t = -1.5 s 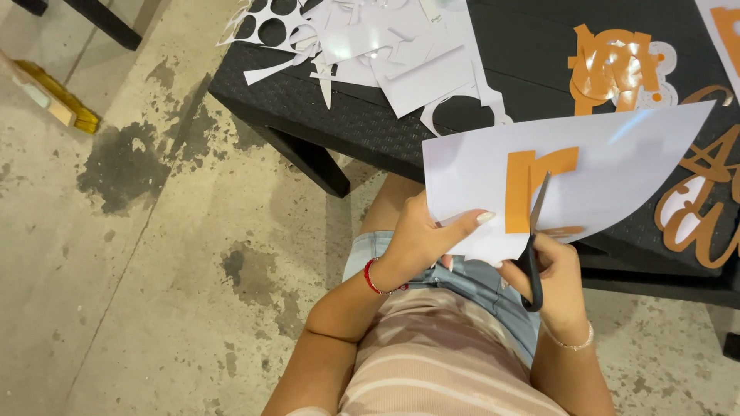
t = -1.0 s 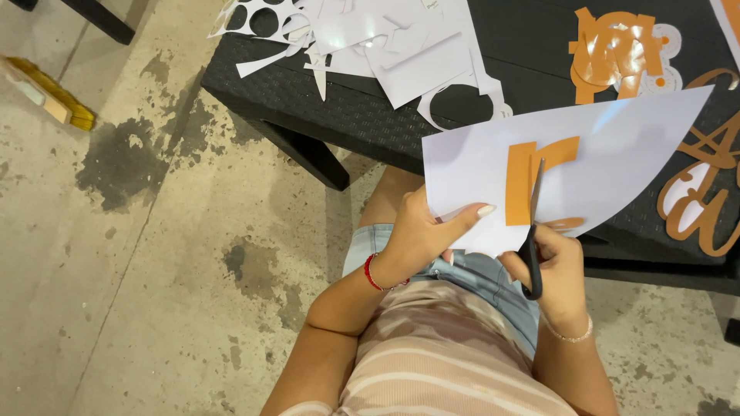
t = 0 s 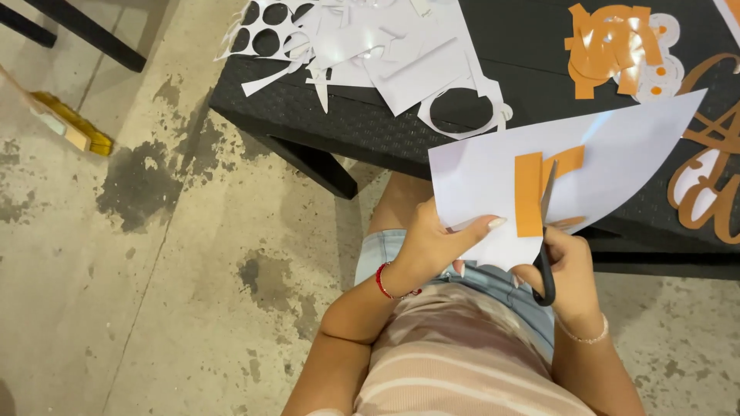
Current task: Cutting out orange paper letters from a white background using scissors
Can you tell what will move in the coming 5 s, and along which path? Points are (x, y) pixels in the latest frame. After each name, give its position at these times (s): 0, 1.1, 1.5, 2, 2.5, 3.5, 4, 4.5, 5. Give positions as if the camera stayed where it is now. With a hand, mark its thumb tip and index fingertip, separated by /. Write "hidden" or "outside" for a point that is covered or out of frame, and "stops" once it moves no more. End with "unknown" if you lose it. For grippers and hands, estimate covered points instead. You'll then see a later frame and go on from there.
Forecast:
black-handled scissors: (543, 237) (545, 233) (522, 239) (522, 232) (512, 224) (509, 219) (515, 222) (525, 227) (529, 229)
white sheet with orange letter r: (553, 183) (550, 186) (530, 193) (506, 209) (502, 207) (506, 192) (505, 194) (523, 192) (520, 201)
left hand: (497, 223)/(484, 217) (496, 229)/(490, 220) (460, 157)/(444, 110) (491, 202)/(492, 168) (479, 201)/(481, 169) (474, 191)/(454, 169) (487, 162)/(481, 141) (511, 140)/(502, 79) (504, 192)/(485, 184)
right hand: (498, 267)/(518, 258) (499, 258)/(513, 249) (490, 259)/(508, 254) (479, 277)/(503, 261) (475, 270)/(495, 258) (495, 262)/(492, 244) (490, 260)/(494, 243) (484, 265)/(504, 247) (486, 266)/(506, 251)

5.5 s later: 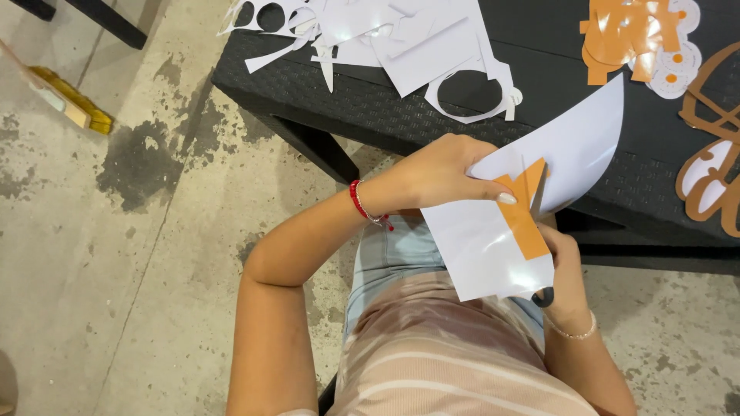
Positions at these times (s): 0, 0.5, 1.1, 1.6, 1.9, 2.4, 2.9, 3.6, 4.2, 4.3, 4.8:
black-handled scissors: (535, 214) (529, 213) (528, 254) (449, 181) (444, 201) (461, 200) (457, 193) (468, 201) (467, 199) (471, 194) (468, 189)
white sheet with orange letter r: (526, 199) (518, 197) (514, 183) (480, 166) (479, 179) (485, 181) (482, 173) (489, 187) (494, 189) stops
left hand: (512, 194)/(499, 185) (506, 196)/(495, 180) (470, 213)/(471, 202) (420, 194)/(414, 198) (419, 214)/(417, 216) (419, 215)/(419, 218) (422, 206)/(420, 213) (428, 194)/(424, 210) (429, 197)/(427, 214) stops
right hand: (505, 253)/(523, 260) (505, 252)/(515, 268) (512, 295)/(543, 283) (449, 230)/(437, 215) (444, 235)/(433, 224) (485, 246)/(474, 238) (493, 246)/(482, 239) (495, 253)/(484, 249) (501, 261)/(489, 259) (499, 262)/(487, 261) (499, 279)/(487, 278)

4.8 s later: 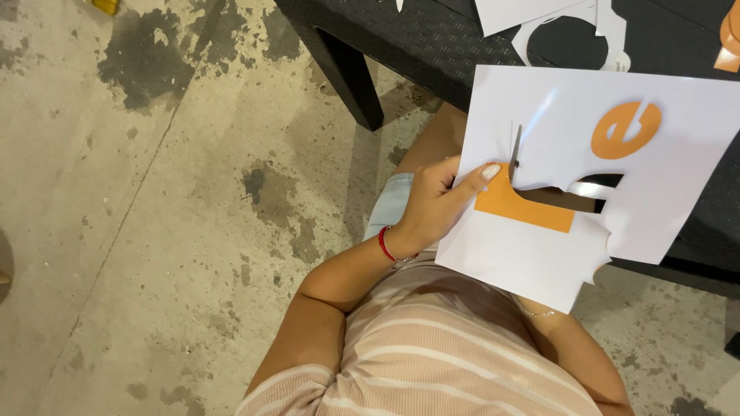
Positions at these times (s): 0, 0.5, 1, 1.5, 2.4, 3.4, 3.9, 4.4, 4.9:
black-handled scissors: (513, 165) (516, 164) (556, 331) (601, 262) (591, 245) (592, 239) (592, 236) (592, 231) (652, 147)
white sheet with orange letter r: (572, 179) (572, 177) (559, 171) (572, 193) (570, 217) (570, 215) (570, 212) (568, 209) (575, 126)
left hand: (485, 170)/(476, 193) (494, 177)/(488, 181) (495, 168)/(499, 139) (564, 167)/(656, 120) (564, 177)/(690, 87) (563, 181)/(677, 86) (567, 183)/(679, 85) (567, 178)/(677, 84) (600, 112)/(612, 57)
right hand: (521, 266)/(506, 261) (483, 279)/(465, 274) (545, 362)/(525, 331) (575, 293)/(563, 269) (550, 269)/(558, 250) (548, 267)/(559, 245) (550, 261)/(560, 244) (549, 251)/(562, 248) (592, 176)/(599, 184)

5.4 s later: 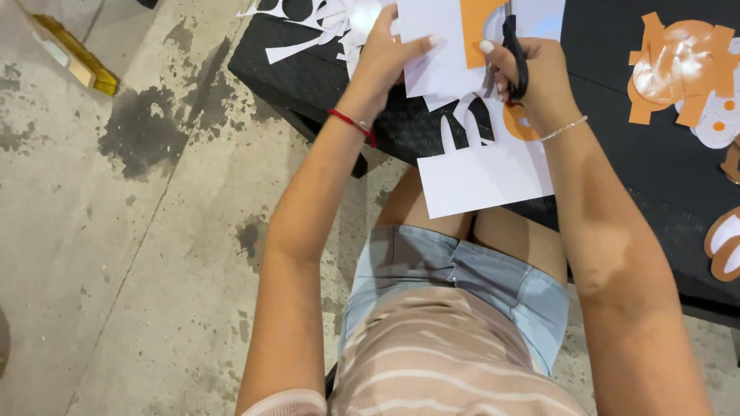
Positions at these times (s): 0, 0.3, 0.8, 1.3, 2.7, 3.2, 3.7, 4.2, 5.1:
black-handled scissors: (510, 29) (548, 31) (663, 171) (697, 315) (575, 314) (574, 314) (572, 312) (571, 305) (564, 304)
white sheet with orange letter r: (457, 35) (467, 21) (539, 150) (492, 140) (571, 233) stops
left hand: (437, 35)/(417, 6) (442, 39)/(434, 20) (498, 171)/(483, 142) (460, 183)/(439, 164) (504, 262)/(491, 228) (507, 261)/(490, 226) (502, 265)/(485, 228) (501, 261)/(486, 227) (502, 259)/(473, 250)
right hand: (481, 41)/(498, 76) (522, 29)/(522, 52) (582, 183)/(614, 173) (610, 310)/(621, 293) (533, 342)/(541, 308) (533, 343)/(540, 307) (533, 339)/(538, 308) (526, 330)/(542, 308) (521, 329)/(541, 317)

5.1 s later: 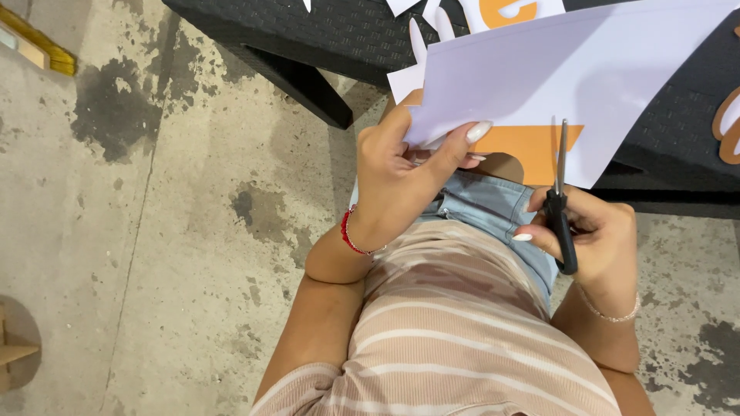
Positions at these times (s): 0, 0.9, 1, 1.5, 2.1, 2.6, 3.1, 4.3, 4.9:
black-handled scissors: (557, 199) (554, 208) (554, 209) (555, 210) (560, 194) (560, 189) (566, 183) (552, 131) (703, 82)
white sheet with orange letter r: (555, 92) (549, 105) (550, 106) (553, 104) (544, 110) (516, 178) (523, 185) (507, 77) (539, 81)
left hand: (478, 140)/(447, 140) (477, 132)/(470, 107) (475, 132)/(471, 110) (479, 133)/(468, 111) (463, 108)/(459, 65) (505, 172)/(502, 139) (505, 181)/(491, 181) (499, 62)/(476, 36) (468, 99)/(469, 54)
right hand: (513, 232)/(534, 217) (513, 242)/(539, 233) (513, 243)/(538, 233) (520, 249)/(530, 225) (523, 231)/(524, 219) (521, 225)/(529, 218) (533, 220)/(554, 230) (534, 135)/(538, 137) (606, 81)/(644, 82)

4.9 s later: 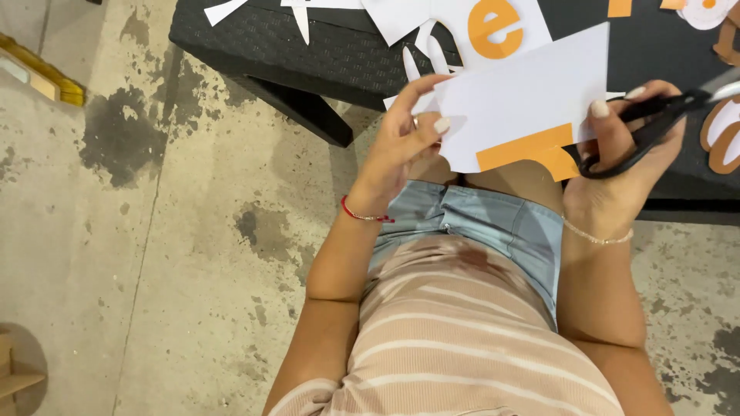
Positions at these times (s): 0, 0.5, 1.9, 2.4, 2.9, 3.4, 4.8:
black-handled scissors: (682, 104) (554, 215) (553, 209) (549, 205) (550, 211) (533, 219) (518, 237)
white sheet with orange letter r: (526, 106) (511, 120) (520, 150) (520, 149) (518, 149) (521, 147) (510, 168)
left hand: (459, 125)/(458, 83) (453, 147)/(432, 111) (467, 169)/(451, 132) (465, 167)/(451, 132) (463, 166)/(449, 133) (445, 139)/(447, 106) (477, 140)/(499, 108)
right hand: (591, 104)/(627, 104) (516, 232)/(520, 221) (514, 222)/(521, 212) (510, 218)/(523, 216) (511, 236)/(517, 224) (518, 250)/(498, 239) (499, 266)/(503, 258)

